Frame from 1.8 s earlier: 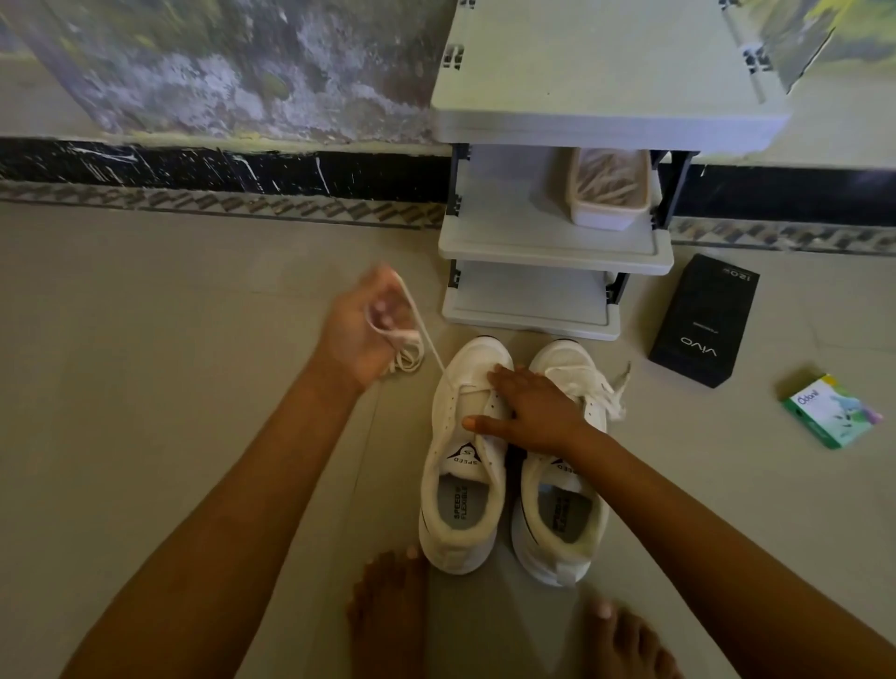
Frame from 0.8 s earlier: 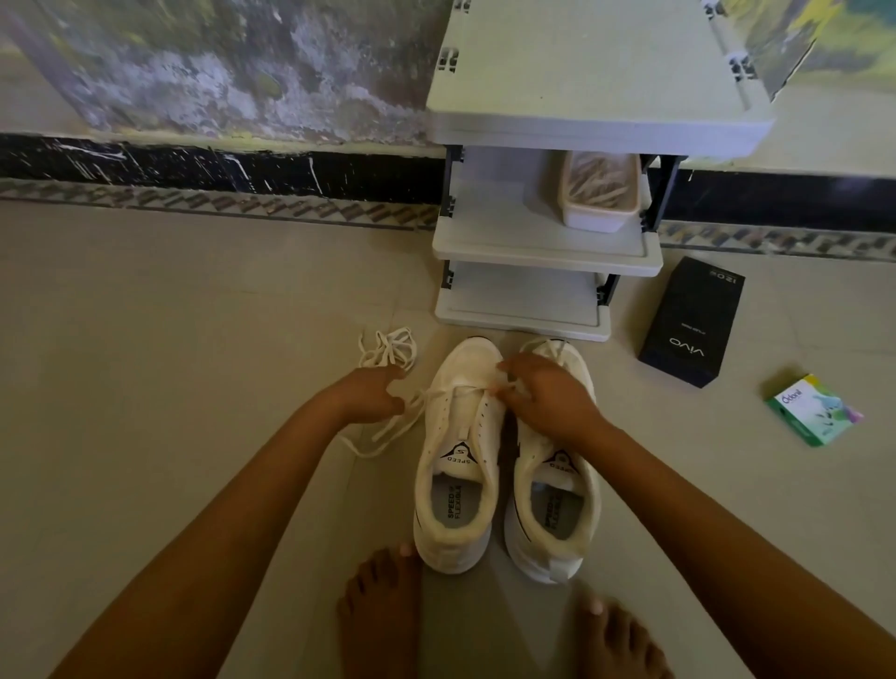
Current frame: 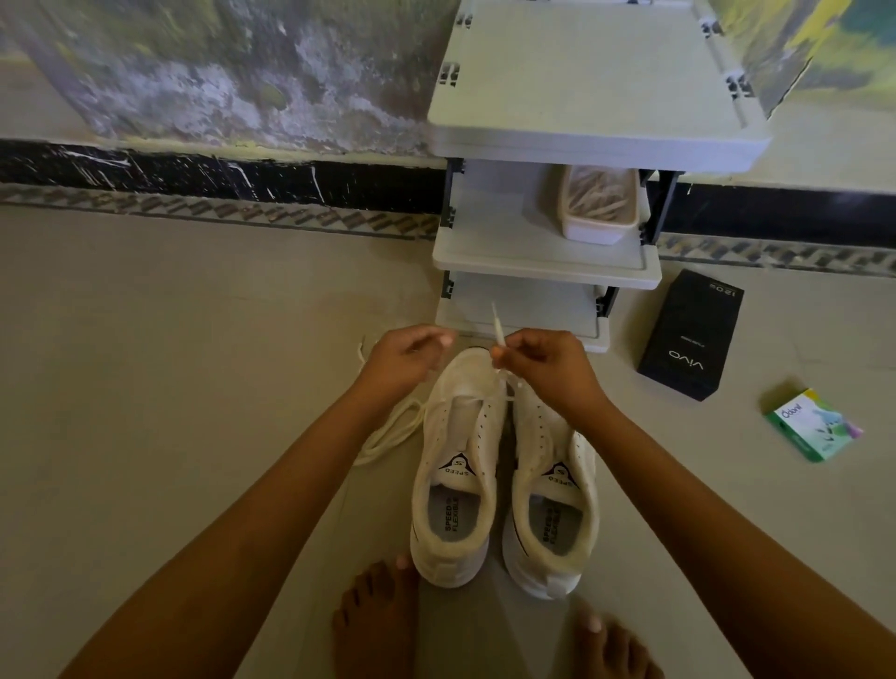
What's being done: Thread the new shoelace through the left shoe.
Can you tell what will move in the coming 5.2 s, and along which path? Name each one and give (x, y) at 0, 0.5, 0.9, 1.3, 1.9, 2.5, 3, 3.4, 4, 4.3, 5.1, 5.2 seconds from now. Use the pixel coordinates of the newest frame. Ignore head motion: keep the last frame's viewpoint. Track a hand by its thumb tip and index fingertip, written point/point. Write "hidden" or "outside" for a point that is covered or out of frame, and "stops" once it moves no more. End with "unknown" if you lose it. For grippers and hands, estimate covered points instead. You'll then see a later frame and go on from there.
white shoelace: (490, 392) (467, 347) (434, 404) (453, 428) (471, 435) (474, 413) (473, 404) (507, 345) (501, 354) (475, 399) (451, 406) (454, 403)
left hand: (447, 336)/(459, 332) (380, 279)/(392, 278) (394, 323)/(410, 316) (465, 390)/(469, 395) (478, 409)/(486, 412) (472, 405)/(483, 396) (450, 397)/(468, 392) (442, 406)/(467, 387) (441, 415)/(466, 391) (410, 387)/(429, 375) (352, 409)/(345, 413) (355, 369)/(359, 369)
right hand: (493, 350)/(490, 355) (526, 362)/(525, 379) (439, 391)/(430, 404) (461, 429)/(489, 401) (489, 420)/(492, 398) (498, 400)/(501, 401) (519, 315)/(514, 325) (537, 260)/(519, 276) (506, 296)/(504, 321) (505, 318)/(510, 343) (510, 304)/(489, 307) (521, 269)/(493, 288)

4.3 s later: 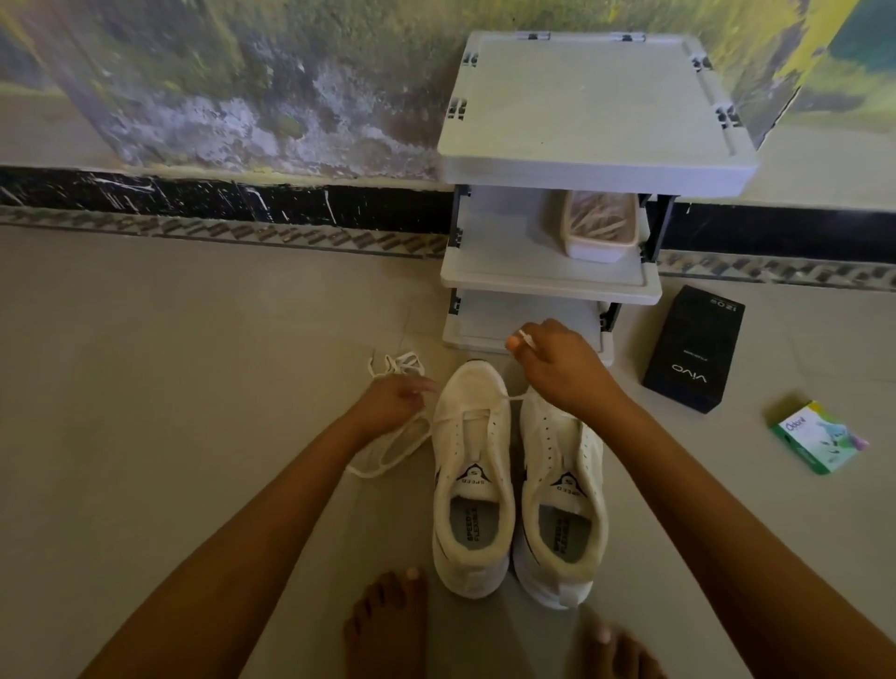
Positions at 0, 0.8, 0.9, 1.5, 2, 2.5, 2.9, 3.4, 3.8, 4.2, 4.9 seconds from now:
white shoelace: (483, 409) (460, 416) (463, 412) (544, 203) outside outside outside outside outside (554, 133) (481, 407)
left hand: (420, 397)/(439, 386) (363, 419)/(357, 423) (368, 380)/(371, 380) outside unknown
right hand: (512, 331)/(517, 355) (516, 317)/(497, 320) (526, 283)/(500, 301) outside unknown

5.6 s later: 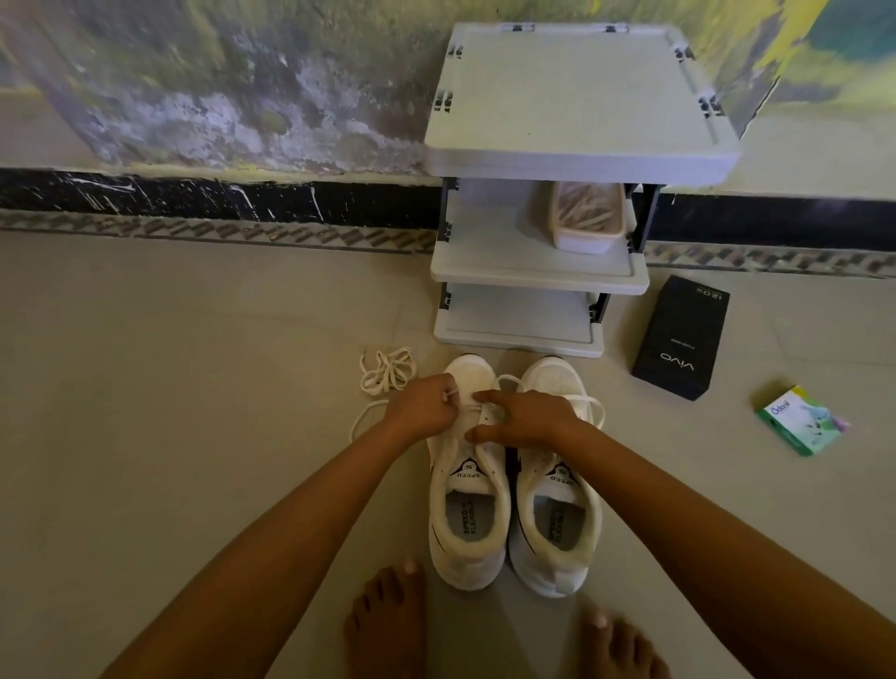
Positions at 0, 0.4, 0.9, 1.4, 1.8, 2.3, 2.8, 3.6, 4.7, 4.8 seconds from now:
white shoelace: (469, 406) (456, 406) (456, 407) (456, 406) (463, 406) (508, 223) outside outside (451, 406) (456, 409)
left hand: (450, 400)/(456, 404) (429, 399)/(433, 405) (422, 402)/(424, 407) (423, 402)/(430, 409) (398, 361)/(413, 365) outside unknown
right hand: (465, 436)/(475, 389) (464, 435)/(475, 389) (462, 435)/(473, 389) (461, 434)/(474, 388) (511, 365)/(498, 379) outside unknown

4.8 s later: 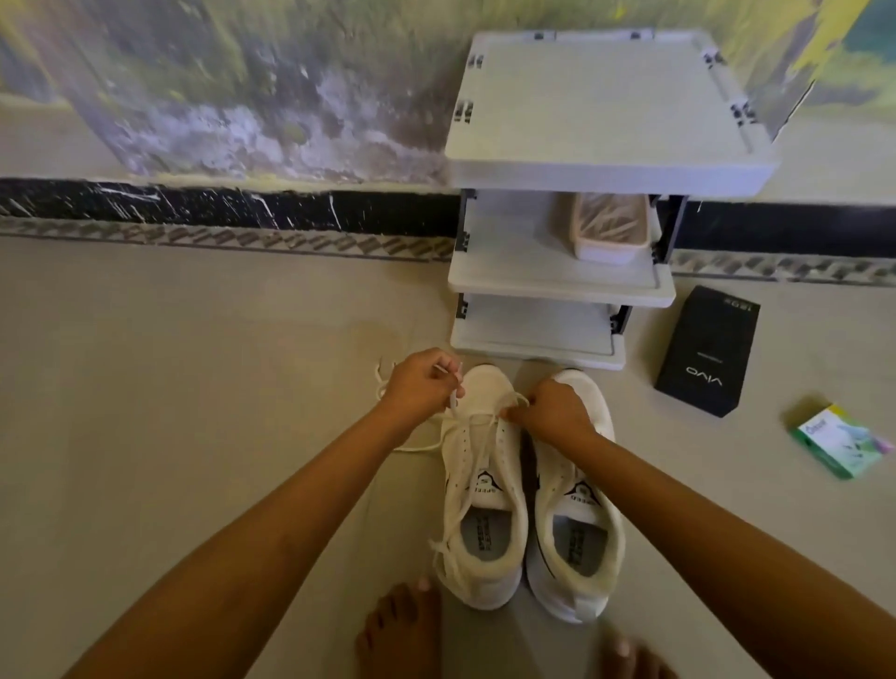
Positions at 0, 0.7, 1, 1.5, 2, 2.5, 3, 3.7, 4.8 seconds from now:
white shoelace: (473, 423) (476, 431) (486, 439) (494, 435) (500, 437) (513, 419) (510, 417) (515, 405) (494, 435)
left hand: (452, 377)/(460, 378) (487, 394)/(490, 392) (487, 417)/(490, 417) (486, 422)/(482, 414) (490, 419)/(497, 428) (488, 452)/(483, 406) (493, 454)/(486, 409) (496, 452)/(484, 406) (481, 378)/(488, 389)
right hand: (505, 404)/(523, 412) (495, 432)/(499, 410) (488, 438)/(491, 409) (489, 440)/(496, 410) (509, 432)/(504, 418) (571, 307)/(567, 315) (536, 327)/(527, 340) (548, 311)/(538, 326) (524, 417)/(518, 370)

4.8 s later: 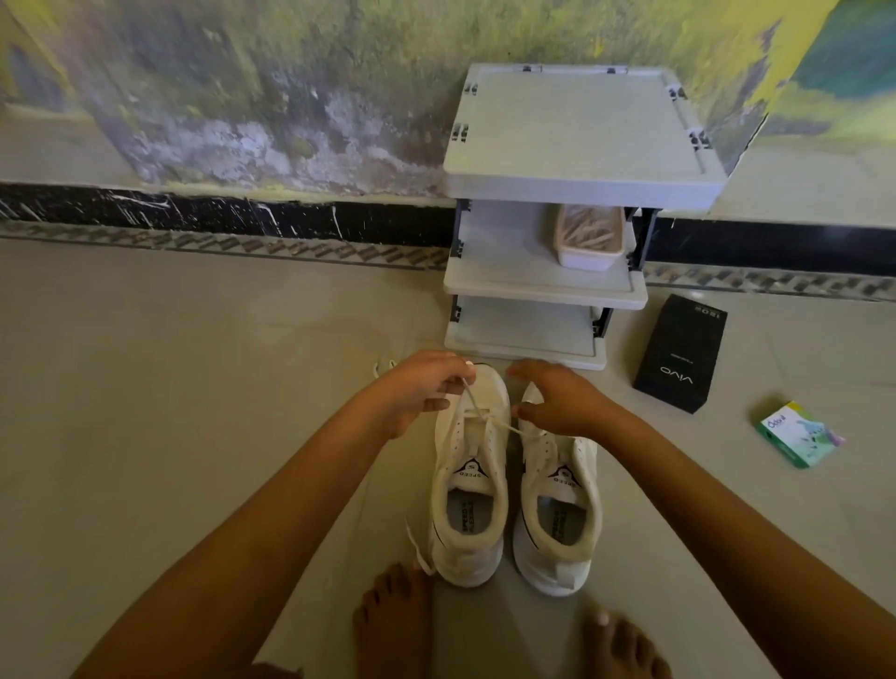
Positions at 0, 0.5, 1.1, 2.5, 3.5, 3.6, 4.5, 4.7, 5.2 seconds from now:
white shoelace: (484, 417) (474, 338) (478, 408) (481, 423) (461, 420) (460, 420) (472, 418) (457, 406) (469, 416)
left hand: (473, 367)/(479, 377) (403, 295)/(419, 295) (415, 329)/(422, 330) (470, 443)/(460, 419) (447, 426)/(459, 427) (447, 424)/(460, 424) (452, 420)/(445, 427) (425, 347)/(432, 354) (465, 412)/(461, 408)
right hand: (511, 405)/(506, 364) (482, 326)/(493, 374) (531, 403)/(537, 404) (480, 405)/(478, 405) (471, 414)/(468, 421) (469, 416)/(466, 422) (464, 436)/(482, 388) stops

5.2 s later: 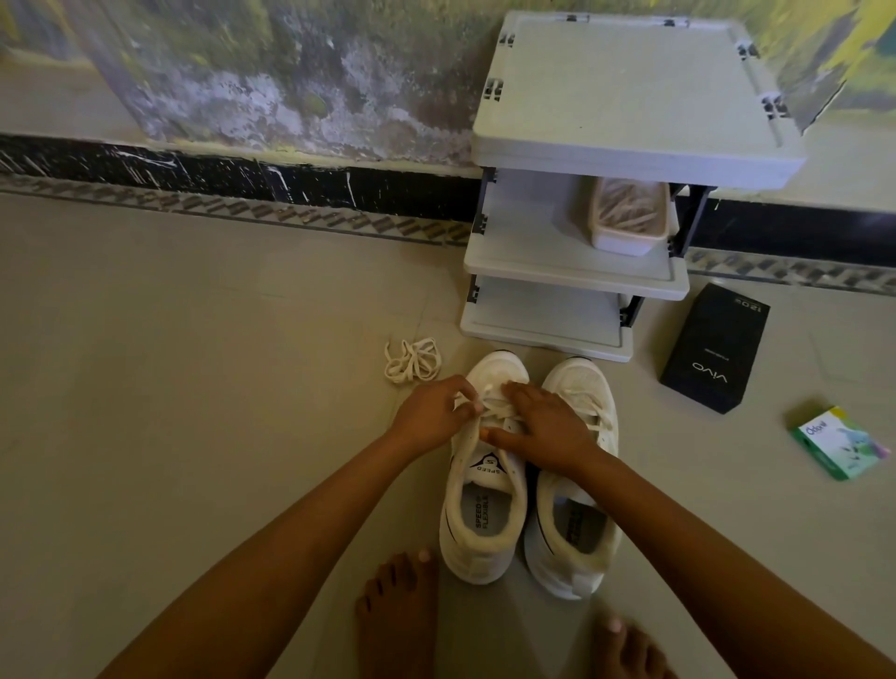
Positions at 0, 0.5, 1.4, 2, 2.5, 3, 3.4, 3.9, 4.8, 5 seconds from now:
white shoelace: (484, 406) (469, 391) (484, 405) (486, 406) (497, 407) (505, 415) (501, 417) (489, 407) (520, 378) (498, 408)
left hand: (481, 402)/(476, 397) (448, 318)/(450, 324) (466, 401)/(467, 379) (439, 380)/(447, 384) (476, 403)/(489, 401) (490, 416)/(492, 409) (494, 410)/(497, 405) (483, 436)/(479, 385) (486, 467)/(481, 391) (473, 472)/(475, 388)
right hand: (481, 428)/(501, 378) (481, 429)/(502, 378) (482, 429)/(504, 380) (481, 428)/(505, 382) (483, 429)/(515, 425) (520, 419)/(512, 426) (508, 417)/(499, 409) (523, 401)/(517, 406) (529, 312)/(519, 327) (502, 408)/(508, 405)

